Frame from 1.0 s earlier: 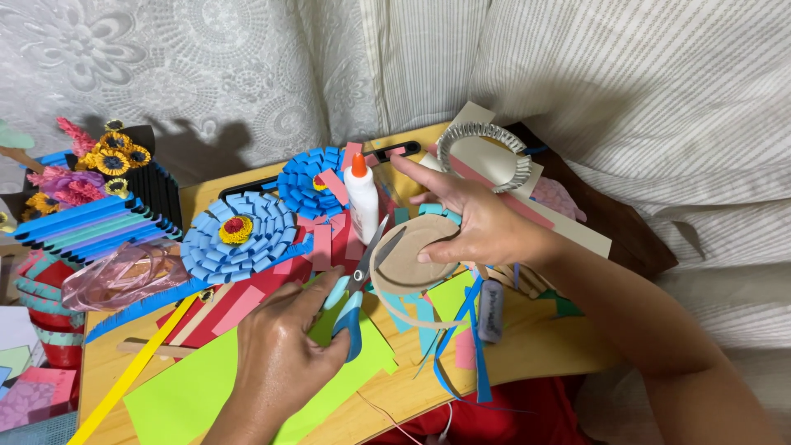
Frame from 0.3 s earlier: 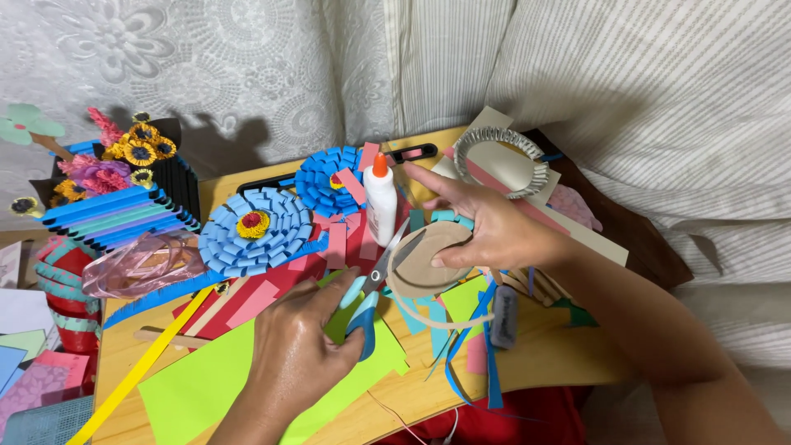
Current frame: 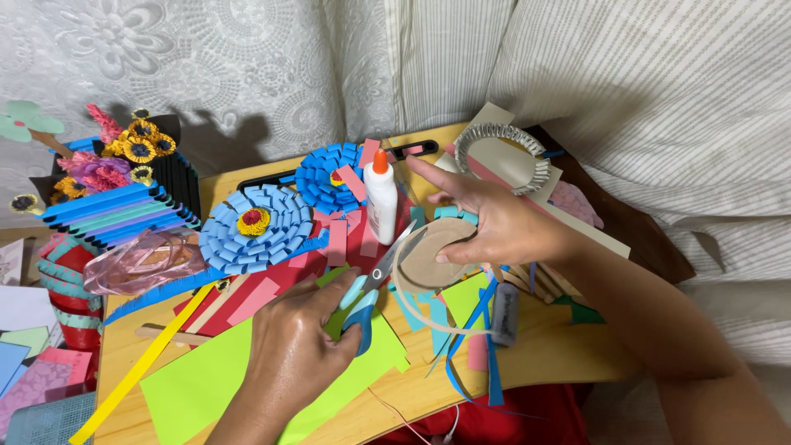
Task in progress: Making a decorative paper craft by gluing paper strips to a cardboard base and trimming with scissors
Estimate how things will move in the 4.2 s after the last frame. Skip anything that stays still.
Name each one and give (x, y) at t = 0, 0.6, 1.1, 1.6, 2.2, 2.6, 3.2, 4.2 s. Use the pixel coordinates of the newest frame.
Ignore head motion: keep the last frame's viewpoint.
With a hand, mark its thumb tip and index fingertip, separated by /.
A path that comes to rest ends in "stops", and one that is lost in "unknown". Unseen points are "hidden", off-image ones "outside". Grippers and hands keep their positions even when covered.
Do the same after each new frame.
blue-handled scissors: (374, 279) (376, 281) (378, 285) (380, 287) (368, 275) (357, 268) stops
cardboard disc with teal paper loops: (436, 253) (436, 258) (435, 263) (439, 265) (430, 235) (423, 222) (427, 225) (427, 227)
left hand: (351, 325)/(354, 271) (352, 326)/(356, 273) (352, 331)/(356, 274) (351, 334)/(361, 275) (351, 322)/(355, 270) (358, 310)/(351, 259) (346, 316)/(342, 255) (344, 309)/(329, 250)
right hand: (443, 254)/(414, 159) (442, 259)/(408, 167) (441, 264)/(396, 175) (452, 267)/(398, 177) (450, 264)/(428, 196) (467, 247)/(443, 126) (434, 234)/(442, 138) (435, 236)/(436, 142)

